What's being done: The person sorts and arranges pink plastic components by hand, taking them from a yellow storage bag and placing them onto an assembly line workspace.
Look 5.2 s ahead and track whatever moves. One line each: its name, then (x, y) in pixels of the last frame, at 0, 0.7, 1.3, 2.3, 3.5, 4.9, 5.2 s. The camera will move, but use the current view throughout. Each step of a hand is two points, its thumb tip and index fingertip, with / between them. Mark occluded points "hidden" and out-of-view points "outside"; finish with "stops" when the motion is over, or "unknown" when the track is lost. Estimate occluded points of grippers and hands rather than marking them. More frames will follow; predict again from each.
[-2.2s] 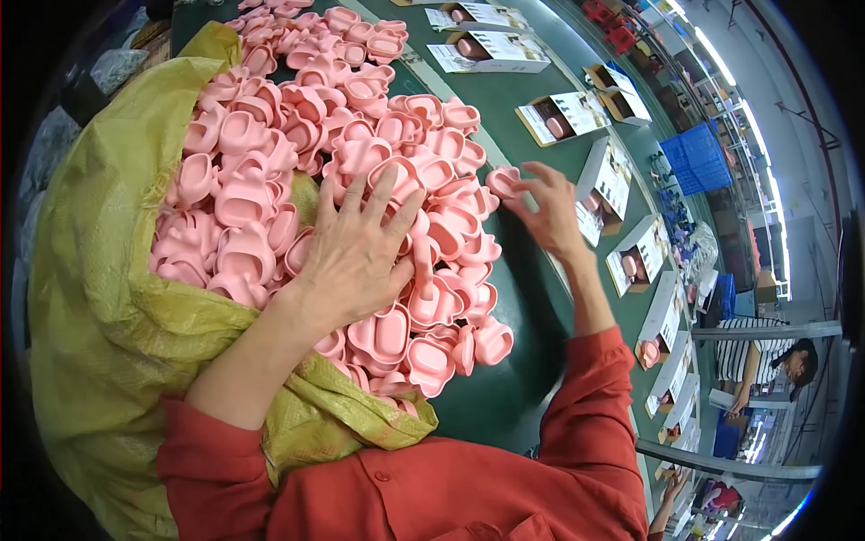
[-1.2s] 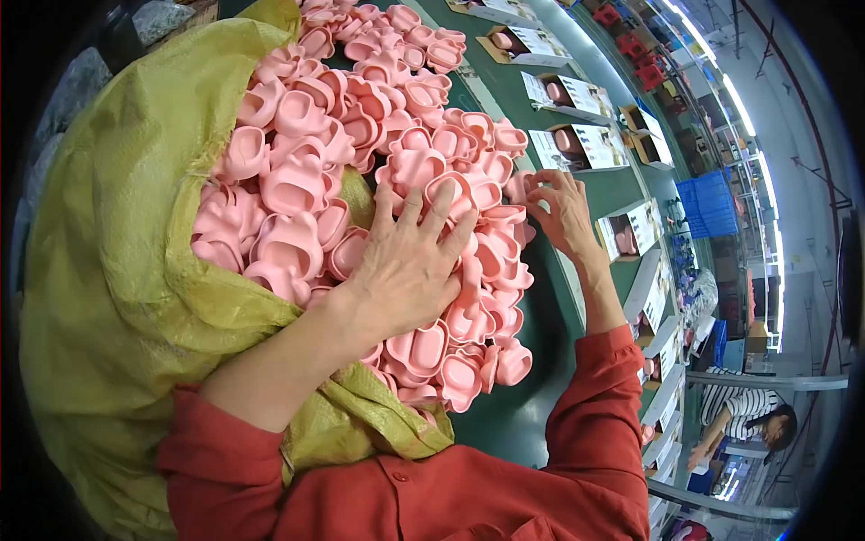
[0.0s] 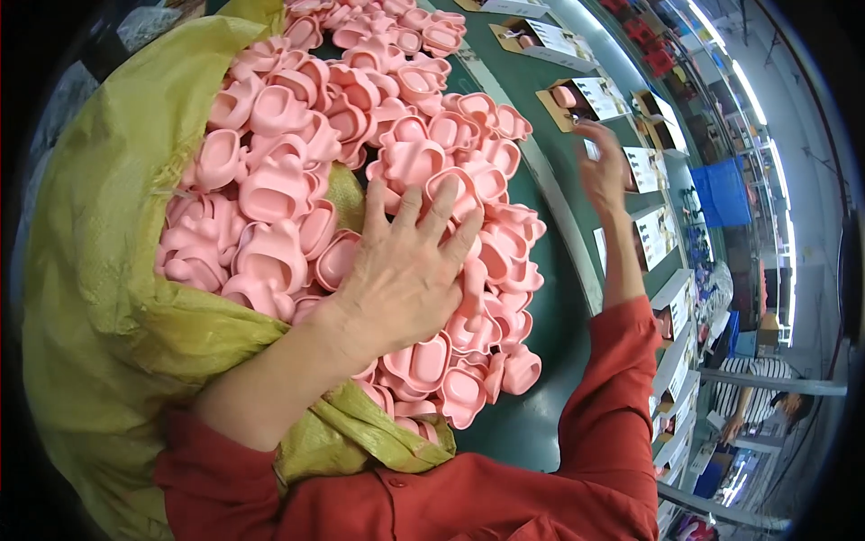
yellow woven sack: (108, 277) (108, 277) (89, 325) (69, 348) (138, 329) stops
pink plastic shell: (511, 123) (601, 160) hidden hidden hidden hidden hidden
pink plastic shell: hidden hidden (560, 210) (547, 221) (566, 228) hidden hidden
pink plastic shell: hidden hidden hidden hidden hidden (606, 214) (633, 213)
left hand: (453, 276)/(471, 207) (501, 246)/(533, 188) (211, 338)/(156, 238) (205, 408)/(151, 308) (401, 233)/(451, 175) (449, 331)/(466, 299) (454, 336)/(469, 303)
right hand: (572, 146)/(572, 130) (606, 161)/(612, 164) (563, 229)/(568, 224) (556, 245)/(561, 225) (576, 218)/(582, 213) (596, 213)/(604, 212) (632, 210)/(638, 209)

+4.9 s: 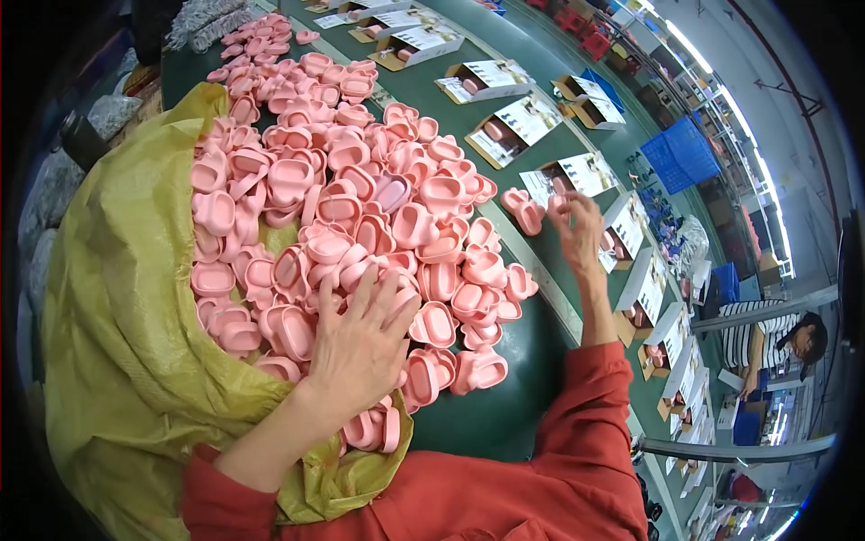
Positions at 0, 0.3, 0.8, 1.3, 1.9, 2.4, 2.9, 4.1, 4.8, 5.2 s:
pink plastic shell: (558, 210) (592, 206) hidden hidden hidden hidden hidden hidden hidden hidden
pink plastic shell: (515, 202) (515, 202) (557, 210) hidden hidden hidden hidden hidden hidden hidden
pink plastic shell: (530, 219) (530, 219) (530, 219) (583, 279) (566, 169) hidden hidden hidden hidden hidden
pink plastic shell: hidden hidden (484, 186) (484, 186) (484, 186) (534, 180) (568, 225) hidden hidden hidden
pink plastic shell: hidden hidden hidden hidden hidden (467, 165) (467, 165) (562, 187) hidden hidden
pink plastic shell: hidden hidden hidden hidden hidden hidden hidden (467, 164) (477, 157) (567, 190)
right hand: (547, 212)/(555, 210) (589, 204)/(595, 201) (555, 223)/(563, 218) (579, 286)/(587, 285) (576, 186)/(586, 181) (533, 195)/(539, 187) (482, 186)/(479, 177) (554, 202)/(558, 196) (481, 178)/(480, 172) (570, 195)/(577, 196)

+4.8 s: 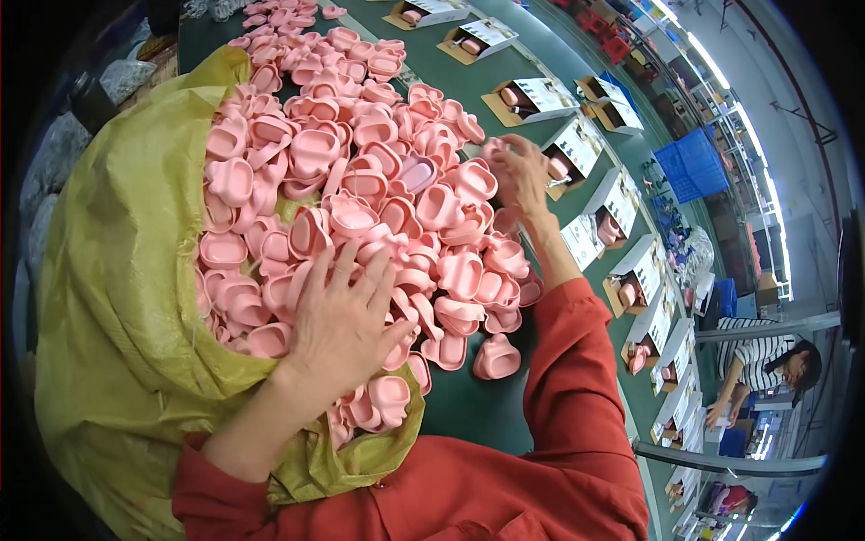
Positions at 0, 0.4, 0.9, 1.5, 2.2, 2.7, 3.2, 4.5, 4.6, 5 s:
pink plastic shell: (495, 151) (574, 195) (596, 235) hidden hidden hidden hidden hidden hidden hidden
pink plastic shell: (469, 128) (469, 128) (475, 139) (591, 191) hidden hidden hidden hidden hidden hidden
pink plastic shell: hidden hidden hidden (524, 285) (525, 290) (594, 213) (615, 243) hidden hidden hidden
pink plastic shell: hidden hidden hidden hidden (514, 253) (514, 253) (511, 246) (576, 201) (577, 208) (594, 237)
left hand: (409, 325)/(393, 269) (392, 307)/(366, 248) (356, 254)/(323, 204) (357, 251)/(340, 196) (393, 256)/(377, 204) (392, 268)/(400, 222) (446, 365)/(477, 342) (385, 292)/(397, 256) (383, 294)/(399, 255) (382, 296)/(394, 243)
right hand: (492, 166)/(492, 160) (574, 192)/(580, 193) (467, 148)/(479, 146) (589, 205)/(596, 200) (520, 302)/(522, 288) (584, 218)/(588, 219) (509, 261)/(518, 249) (568, 198)/(575, 197) (580, 199)/(589, 196) (512, 230)/(516, 213)

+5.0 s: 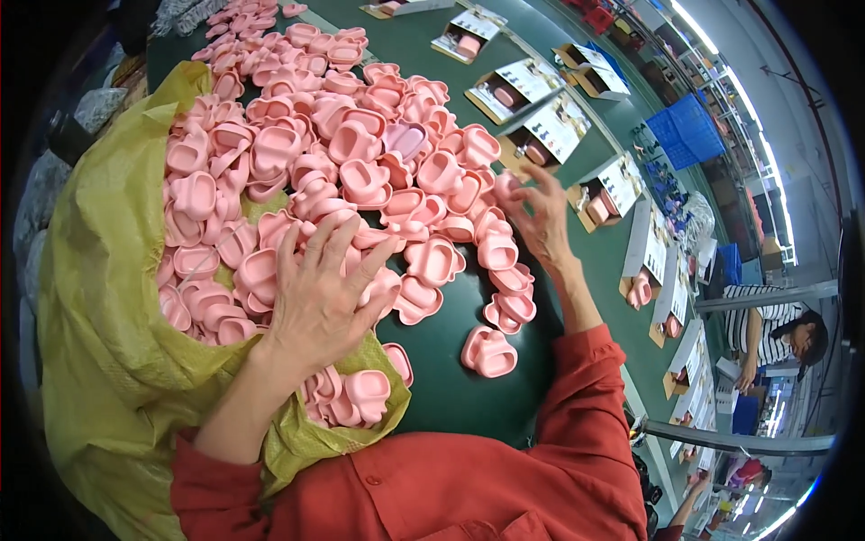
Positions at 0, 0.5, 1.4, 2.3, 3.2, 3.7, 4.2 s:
pink plastic shell: (478, 145) (478, 145) (478, 145) (516, 159) hidden hidden hidden
pink plastic shell: hidden hidden hidden hidden (463, 147) (514, 164) (554, 149)
left hand: (383, 295)/(390, 241) (387, 296)/(392, 245) (385, 294)/(390, 243) (387, 291)/(392, 240) (403, 293)/(407, 239) (394, 286)/(399, 239) (394, 285)/(399, 236)
right hand: (511, 204)/(514, 186) (502, 169)/(506, 152) (491, 166)/(495, 151) (520, 168)/(526, 162) (466, 157)/(473, 157) (521, 179)/(518, 172) (552, 160)/(561, 159)

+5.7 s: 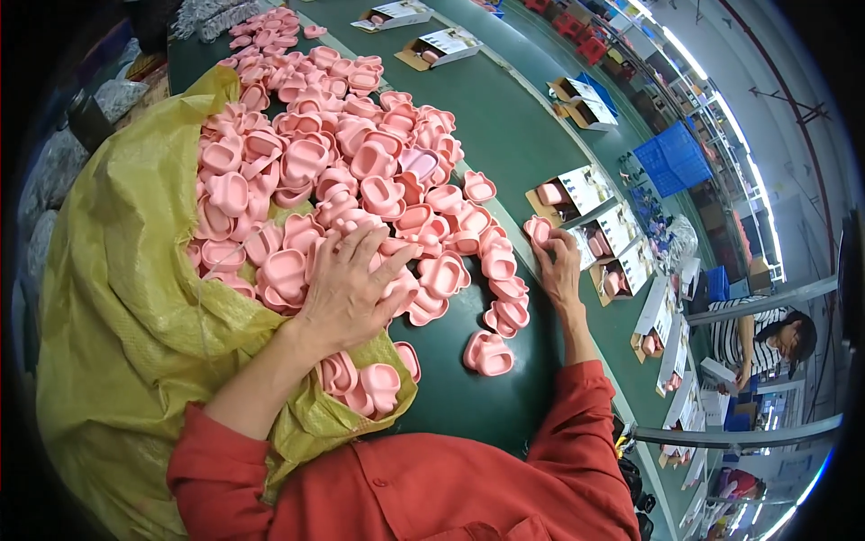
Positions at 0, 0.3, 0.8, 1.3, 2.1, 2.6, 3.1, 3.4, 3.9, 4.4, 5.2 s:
yellow woven sack: (128, 304) (128, 304) (128, 304) (128, 304) (128, 304) (128, 304) (128, 304) (154, 301) (124, 389) (135, 364) (125, 285)
pink plastic shell: (539, 230) (574, 226) hidden hidden hidden hidden hidden hidden hidden hidden hidden
pink plastic shell: (478, 187) (478, 187) (478, 187) (471, 189) (460, 185) (567, 185) hidden hidden hidden hidden hidden
pink plastic shell: hidden hidden hidden hidden hidden (533, 326) (541, 324) (540, 278) (577, 192) hidden hidden
pink plastic shell: hidden hidden hidden hidden hidden hidden hidden hidden hidden (481, 281) (503, 181)
left hand: (404, 290)/(408, 248) (405, 288)/(410, 246) (413, 294)/(419, 251) (411, 247)/(399, 237) (395, 132)/(390, 122) unknown
right hand: (537, 245)/(544, 243) (576, 226)/(582, 231) (494, 208)/(499, 198) (474, 198)/(481, 198) (475, 196)/(480, 196) (574, 183)/(583, 187) (544, 347)/(549, 327) (540, 297)/(548, 289) (571, 188)/(581, 184) (478, 299)/(483, 269) (496, 202)/(504, 196)

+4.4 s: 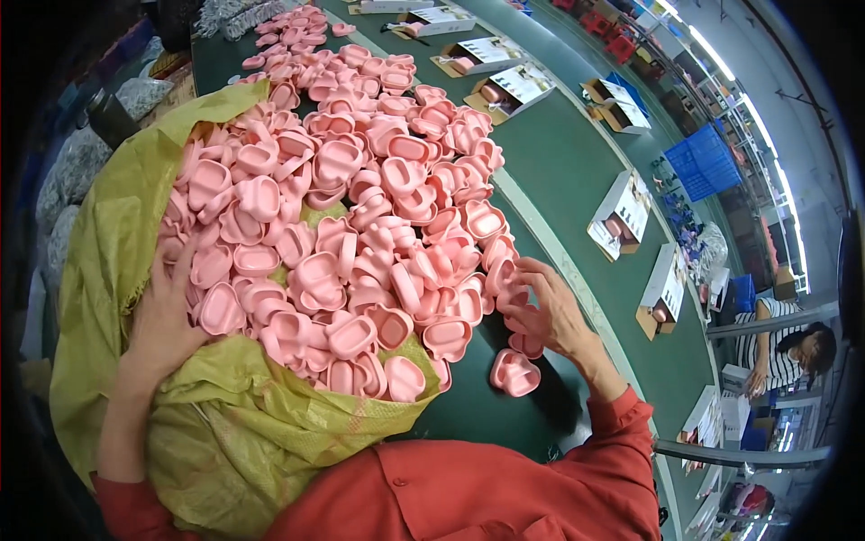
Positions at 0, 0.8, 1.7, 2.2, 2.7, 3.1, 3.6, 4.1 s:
yellow woven sack: (155, 365) (145, 290) stops
pink plastic shell: (515, 292) (539, 188) hidden hidden hidden hidden hidden hidden
pink plastic shell: hidden (505, 204) (509, 187) (564, 179) hidden hidden hidden hidden
pink plastic shell: hidden hidden hidden (551, 213) (549, 175) (543, 163) hidden hidden
pink plastic shell: hidden hidden hidden hidden hidden (500, 156) (530, 182) (544, 149)
left hand: (212, 330)/(190, 237) (352, 246)/(350, 193) (451, 323)/(464, 263) (444, 312)/(454, 264) (425, 306)/(439, 262) (435, 311)/(429, 264) (420, 300)/(431, 261) (426, 305)/(438, 265)
right hand: (511, 310)/(518, 280) (532, 209)/(540, 203) (508, 197)/(516, 192) (562, 186)/(571, 192) (542, 184)/(548, 186) (534, 167)/(543, 170) (530, 190)/(531, 181) (539, 144)/(549, 142)

